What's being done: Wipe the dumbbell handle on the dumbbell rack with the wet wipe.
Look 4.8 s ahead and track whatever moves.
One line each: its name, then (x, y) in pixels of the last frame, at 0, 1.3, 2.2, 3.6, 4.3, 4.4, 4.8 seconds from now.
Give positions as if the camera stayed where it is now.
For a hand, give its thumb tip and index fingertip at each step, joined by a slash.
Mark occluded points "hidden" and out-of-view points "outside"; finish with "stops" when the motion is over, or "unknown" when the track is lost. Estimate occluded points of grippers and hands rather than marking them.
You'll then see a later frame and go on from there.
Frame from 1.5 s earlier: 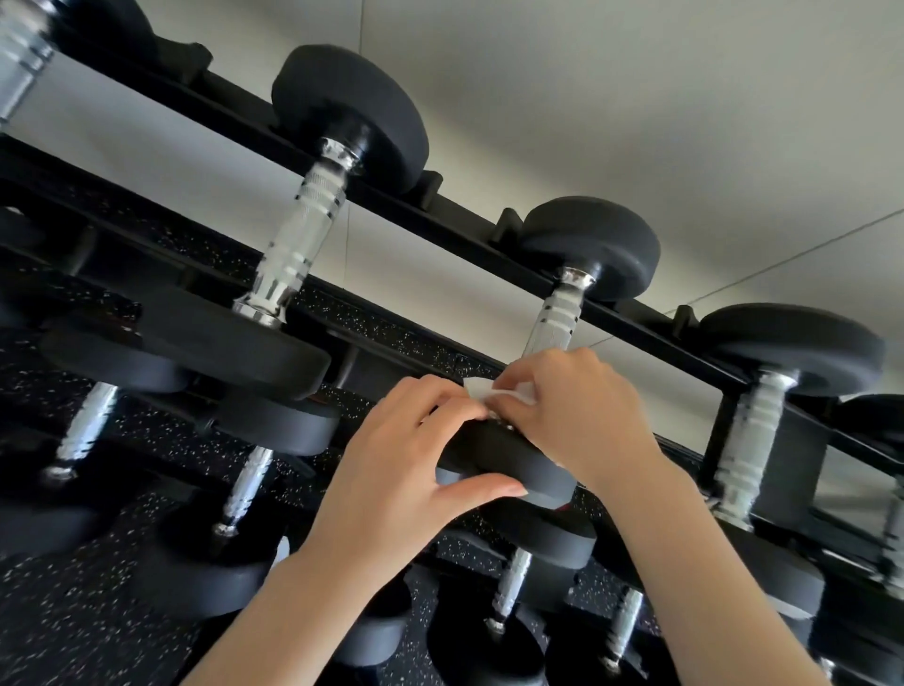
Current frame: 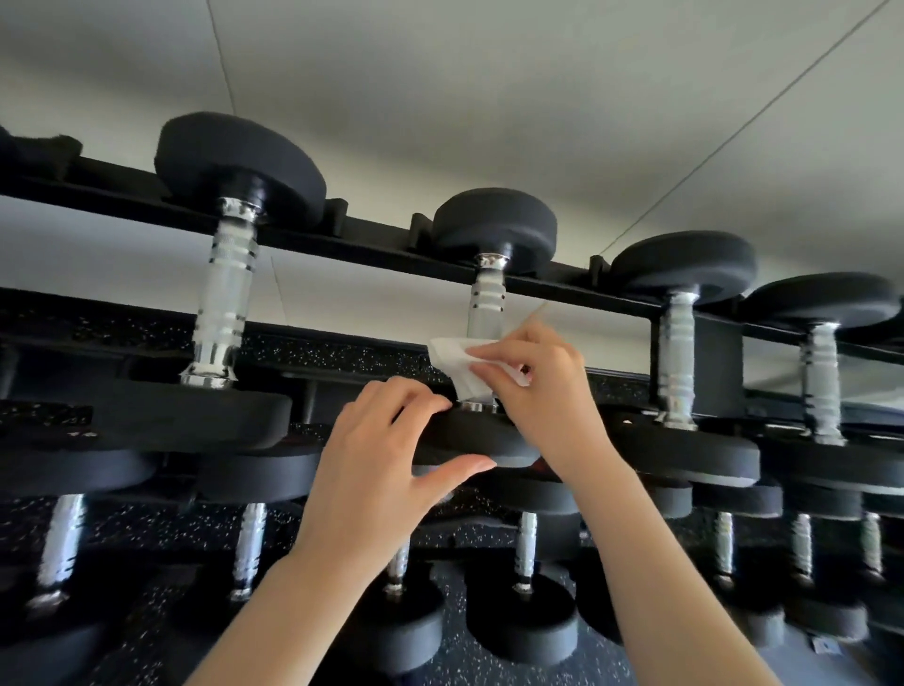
white wet wipe: (465, 364) (677, 310) (688, 402) (690, 316) (690, 356) (688, 367) (697, 400)
left hand: (487, 454)/(446, 409) (754, 470)/(698, 425) (756, 470)/(691, 430) (765, 470)/(698, 431) (753, 474)/(692, 432) stops
right hand: (474, 362)/(469, 346) (691, 311)/(689, 304) (692, 406)/(701, 409) (687, 310)/(696, 321) (680, 352)/(695, 358) (678, 367)/(692, 372) (688, 399)/(704, 406)

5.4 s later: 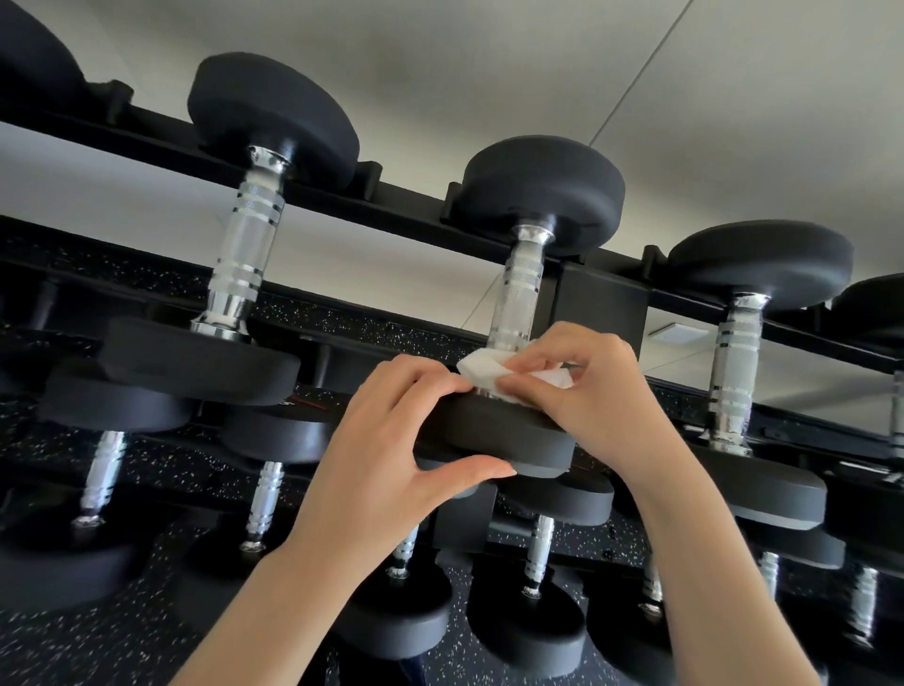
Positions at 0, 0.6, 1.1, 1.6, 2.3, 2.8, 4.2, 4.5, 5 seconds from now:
white wet wipe: (497, 371) (492, 366) (486, 323) (503, 237) (523, 311) (567, 342) (778, 313) (763, 302) (756, 310)
left hand: (513, 460)/(475, 392) (497, 457)/(455, 393) (497, 454)/(454, 391) (497, 454)/(455, 390) (497, 456)/(454, 396) (497, 455)/(460, 395) (822, 525)/(750, 455) (811, 523)/(750, 454) (811, 525)/(751, 454)
right hand: (496, 379)/(501, 369) (466, 374)/(464, 364) (481, 306)/(484, 300) (509, 222)/(509, 222) (516, 318)/(536, 313) (578, 326)/(586, 346) (790, 318)/(792, 315) (768, 306)/(773, 292) (754, 305)/(758, 301)

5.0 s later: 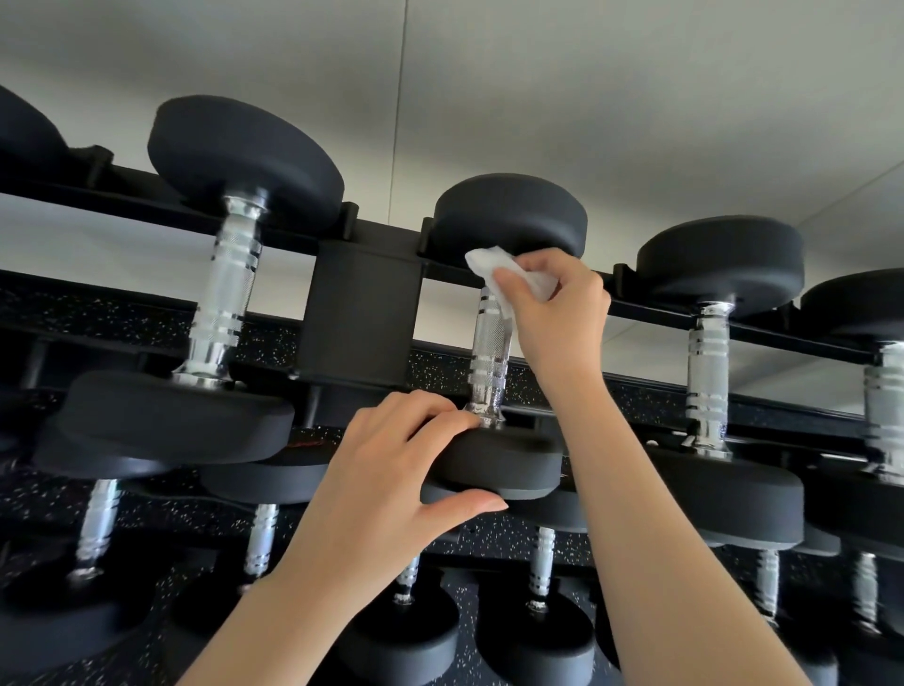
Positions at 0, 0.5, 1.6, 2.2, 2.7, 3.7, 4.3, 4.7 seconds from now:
white wet wipe: (504, 273) (494, 398) (522, 283) (483, 293) (484, 311) (487, 405) (464, 396) (467, 387)
left hand: (505, 494)/(478, 424) (506, 494)/(476, 428) (506, 494)/(475, 431) (505, 493)/(473, 430) (507, 494)/(474, 431) (490, 498)/(454, 421) (484, 497)/(441, 424) (483, 493)/(441, 422)
right hand: (500, 268)/(506, 264) (478, 405)/(492, 396) (516, 282)/(521, 289) (514, 284)/(505, 288) (510, 324)/(529, 330) (492, 412)/(487, 403) (445, 392)/(449, 375) (457, 381)/(450, 369)

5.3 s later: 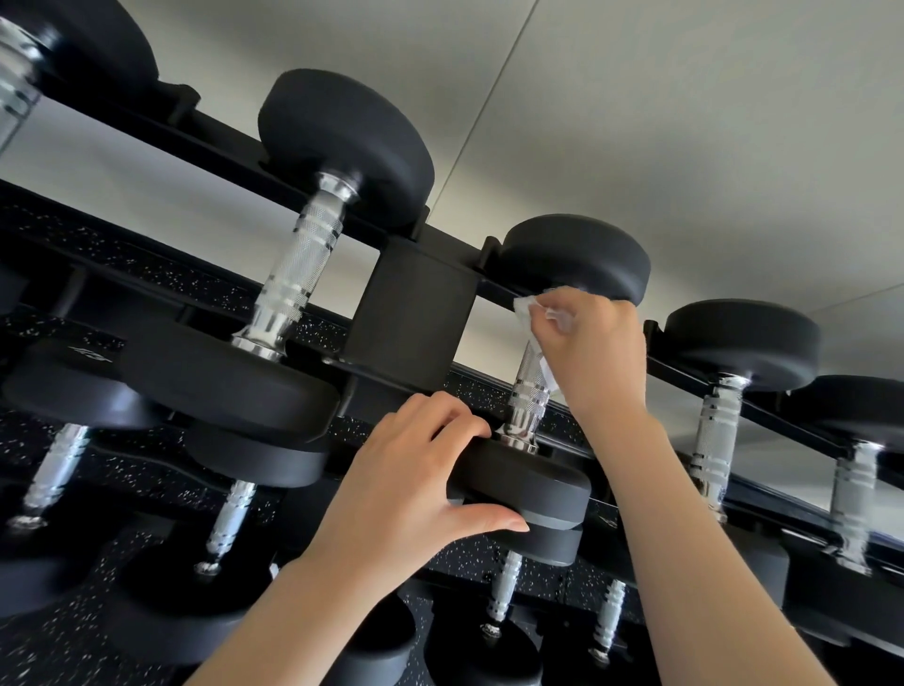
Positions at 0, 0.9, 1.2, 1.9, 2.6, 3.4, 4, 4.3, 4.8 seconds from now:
white wet wipe: (537, 317) (545, 355) (656, 396) (761, 404) (732, 449) (752, 442) (714, 401) (693, 434) (718, 488)
left hand: (531, 516)/(489, 439) (542, 523)/(498, 446) (631, 529)/(582, 456) (805, 569)/(746, 516) (786, 576)/(731, 521) stops
right hand: (543, 303)/(536, 296) (537, 351)/(541, 358) (645, 388)/(649, 398) (769, 403)/(763, 398) (729, 442)/(733, 444) (741, 431)/(746, 430) (734, 394)/(744, 410) (717, 426)/(729, 433) (713, 493)/(732, 498)

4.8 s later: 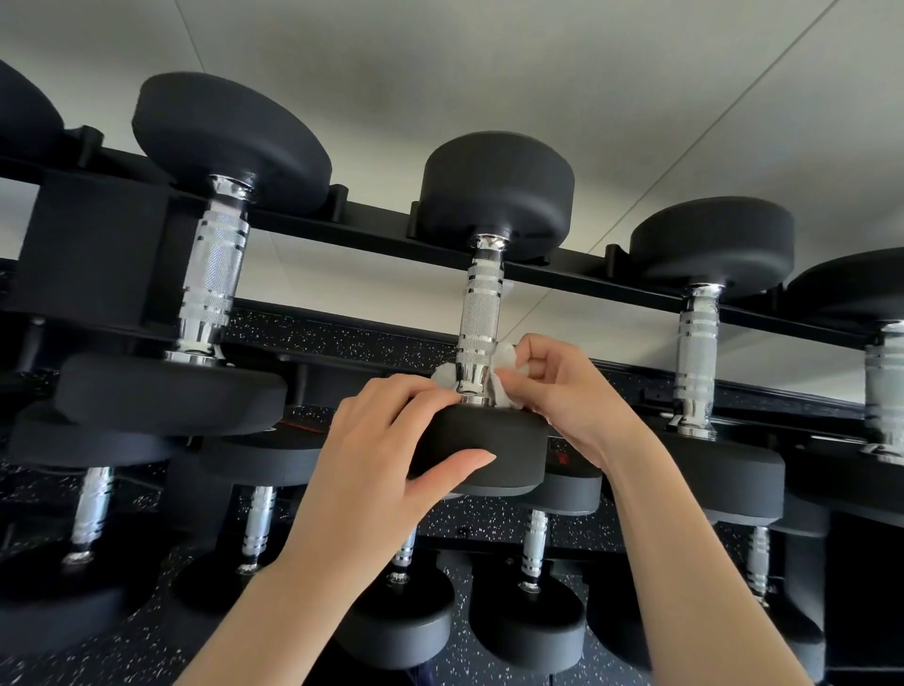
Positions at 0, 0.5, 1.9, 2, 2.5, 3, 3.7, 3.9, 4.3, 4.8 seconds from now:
white wet wipe: (494, 371) (464, 378) (457, 248) (461, 266) (466, 353) (702, 374) (718, 297) (722, 296) (712, 294) (714, 416)
left hand: (487, 447)/(462, 400) (473, 459)/(435, 395) (464, 451)/(429, 395) (464, 452)/(428, 396) (465, 449)/(432, 401) (680, 475)/(642, 416) (769, 498)/(722, 440) stops
right hand: (492, 377)/(510, 378) (454, 383)/(462, 377) (456, 235)/(460, 232) (458, 252)/(462, 251) (456, 349)/(468, 354) (693, 353)/(701, 374) (728, 291)/(720, 291) (728, 293)/(727, 293) (719, 290)/(720, 285) (703, 422)/(712, 417)

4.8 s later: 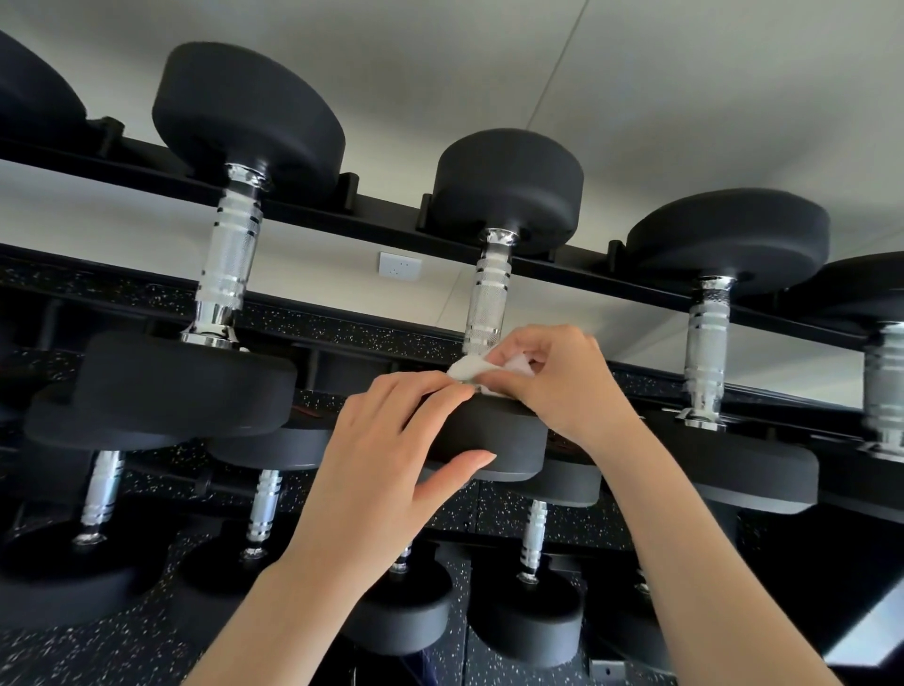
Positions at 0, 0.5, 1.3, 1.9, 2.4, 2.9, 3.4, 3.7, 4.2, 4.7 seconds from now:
white wet wipe: (484, 369) (512, 343) (516, 256) (503, 303) (507, 365) (457, 362) (461, 351) (467, 334) (465, 248) (472, 299)
right hand: (471, 375)/(482, 370) (500, 322)/(507, 324) (515, 254)/(514, 263) (507, 293)/(508, 308) (494, 371)/(504, 373) (449, 361)/(450, 353) (439, 357)/(441, 346) (448, 331)/(446, 312) (467, 234)/(463, 220) (466, 302)/(473, 298)

